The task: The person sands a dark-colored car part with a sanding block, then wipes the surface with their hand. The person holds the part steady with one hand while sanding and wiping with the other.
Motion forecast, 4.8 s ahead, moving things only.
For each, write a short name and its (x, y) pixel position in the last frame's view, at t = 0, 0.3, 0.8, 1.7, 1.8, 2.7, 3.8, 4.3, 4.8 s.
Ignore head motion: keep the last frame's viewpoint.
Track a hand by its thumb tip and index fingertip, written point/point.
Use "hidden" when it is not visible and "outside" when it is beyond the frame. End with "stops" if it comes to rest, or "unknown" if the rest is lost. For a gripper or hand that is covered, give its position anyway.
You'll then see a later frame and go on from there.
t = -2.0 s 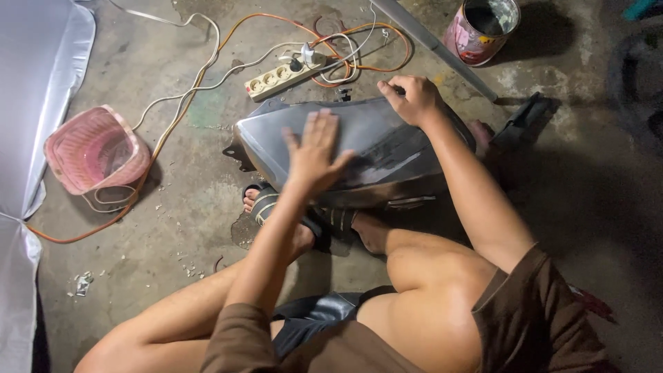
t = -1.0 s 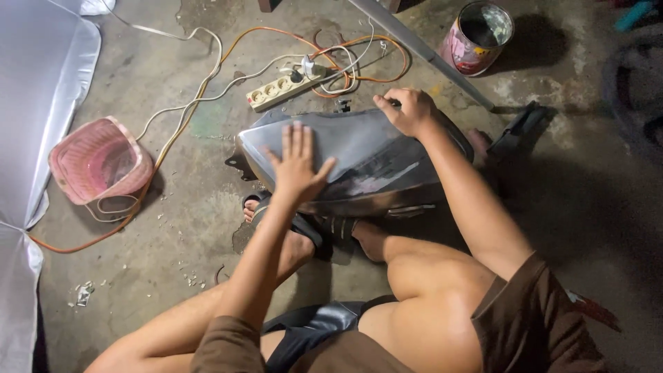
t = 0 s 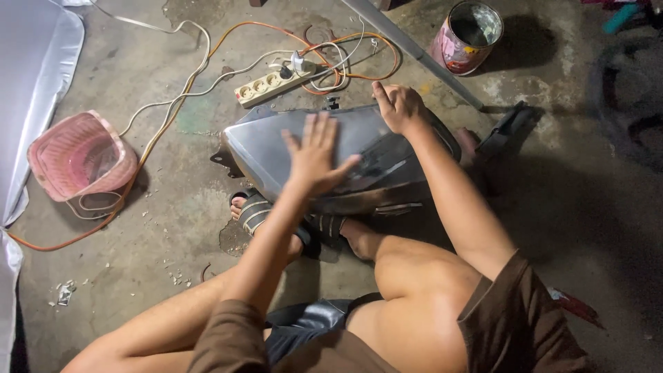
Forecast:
small dark sanding pad: (319, 136) (320, 133) (310, 135) (329, 153) (304, 150) (288, 172) (256, 133) (273, 138) (270, 145)
left hand: (358, 158)/(334, 120) (357, 149)/(336, 115) (347, 157)/(323, 121) (361, 187)/(340, 141) (336, 177)/(319, 134) (310, 213)/(307, 164) (294, 151)/(266, 116) (309, 161)/(284, 122) (308, 163)/(277, 127)
right hand: (374, 83)/(376, 100) (382, 78)/(377, 98) (379, 77)/(375, 95) (381, 82)/(379, 99) (382, 81)/(379, 98) (377, 81)/(385, 107) (374, 85)/(392, 111) stops

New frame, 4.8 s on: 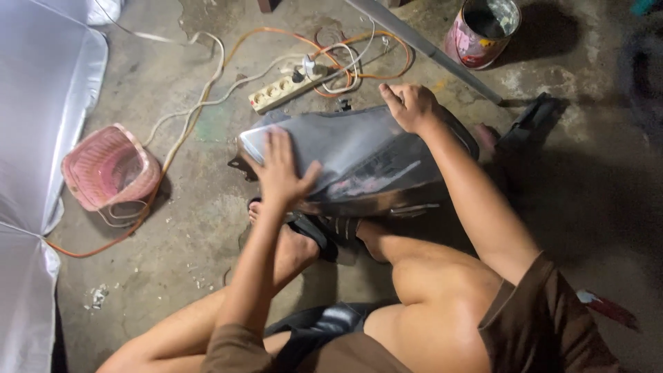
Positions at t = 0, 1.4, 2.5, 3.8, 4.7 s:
small dark sanding pad: (279, 149) (291, 142) (360, 131) (341, 139) (327, 146)
left hand: (317, 165)/(286, 131) (331, 167)/(302, 125) (394, 151)/(377, 112) (378, 161)/(352, 122) (366, 170)/(339, 129)
right hand: (382, 84)/(401, 111) (378, 84)/(400, 109) (388, 79)/(384, 93) (382, 84)/(382, 97) (374, 87)/(391, 109)

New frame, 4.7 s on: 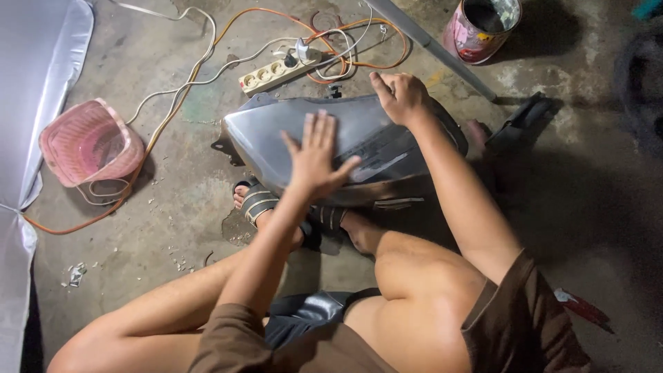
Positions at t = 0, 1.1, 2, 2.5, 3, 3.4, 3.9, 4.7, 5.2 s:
small dark sanding pad: (320, 134) (271, 134) (317, 137) (256, 125) (346, 132) (239, 122) (287, 121) (250, 120) (331, 139)
left hand: (359, 160)/(333, 117) (312, 147)/(280, 113) (355, 165)/(330, 119) (296, 139)/(264, 106) (381, 159)/(363, 116) (281, 128)/(244, 101) (326, 138)/(301, 101) (287, 131)/(258, 101) (365, 166)/(343, 123)
right hand: (370, 74)/(387, 98) (373, 75)/(385, 98) (378, 74)/(386, 91) (382, 71)/(383, 82) (381, 69)/(393, 95) (383, 71)/(384, 92) (384, 68)/(383, 85) (380, 70)/(388, 97) (376, 72)/(388, 96)

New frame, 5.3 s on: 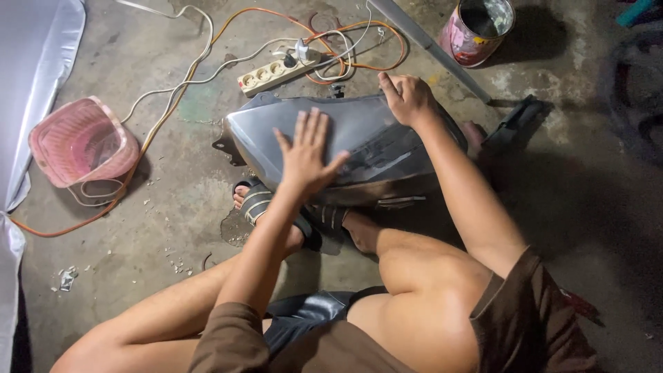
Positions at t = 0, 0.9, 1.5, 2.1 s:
small dark sanding pad: (312, 131) (314, 132) (299, 137) (334, 147)
left hand: (347, 154)/(325, 115) (353, 160)/(326, 118) (335, 166)/(310, 123) (367, 183)/(346, 135)
right hand: (381, 73)/(382, 91) (380, 75)/(396, 104) stops

